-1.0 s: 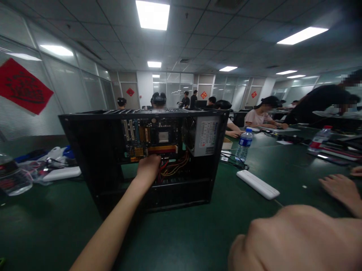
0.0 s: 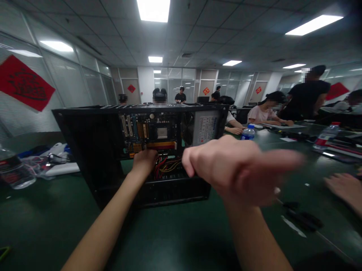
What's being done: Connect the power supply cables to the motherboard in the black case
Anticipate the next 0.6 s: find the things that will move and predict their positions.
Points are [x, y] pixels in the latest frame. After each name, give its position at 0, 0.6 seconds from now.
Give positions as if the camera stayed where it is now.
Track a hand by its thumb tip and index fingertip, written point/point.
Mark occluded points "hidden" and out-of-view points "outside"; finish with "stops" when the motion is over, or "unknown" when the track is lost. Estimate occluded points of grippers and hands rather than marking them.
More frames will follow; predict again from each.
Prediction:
right hand: [197, 156]/[190, 185] [170, 156]/[170, 159]

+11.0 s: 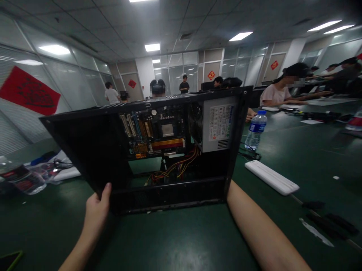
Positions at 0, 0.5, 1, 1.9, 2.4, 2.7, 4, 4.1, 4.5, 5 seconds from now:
multicolored power supply cable bundle: [171, 170] [171, 170] [166, 172] [159, 175] [152, 155] [153, 161] [166, 171] [171, 166] [163, 162] [158, 165]
left hand: [113, 182]/[112, 194] [141, 201]/[135, 187] [148, 195]/[130, 198] [148, 197]/[130, 201] [146, 195]/[129, 198] [144, 191]/[129, 192] unknown

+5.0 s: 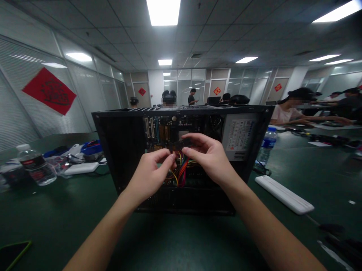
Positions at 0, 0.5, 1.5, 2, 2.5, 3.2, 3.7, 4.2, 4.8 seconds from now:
multicolored power supply cable bundle: [179, 166] [181, 169] [183, 168] [177, 169] [180, 174] [183, 171] stops
left hand: [177, 156]/[176, 168] [178, 160]/[175, 170] [180, 164]/[178, 171] [175, 158]/[177, 163] [179, 166]/[180, 172] [179, 164]/[178, 168] stops
right hand: [182, 151]/[181, 140] [178, 153]/[177, 142] [180, 153]/[178, 136] [175, 157]/[177, 148] [180, 163]/[179, 169] [186, 161]/[188, 165] stops

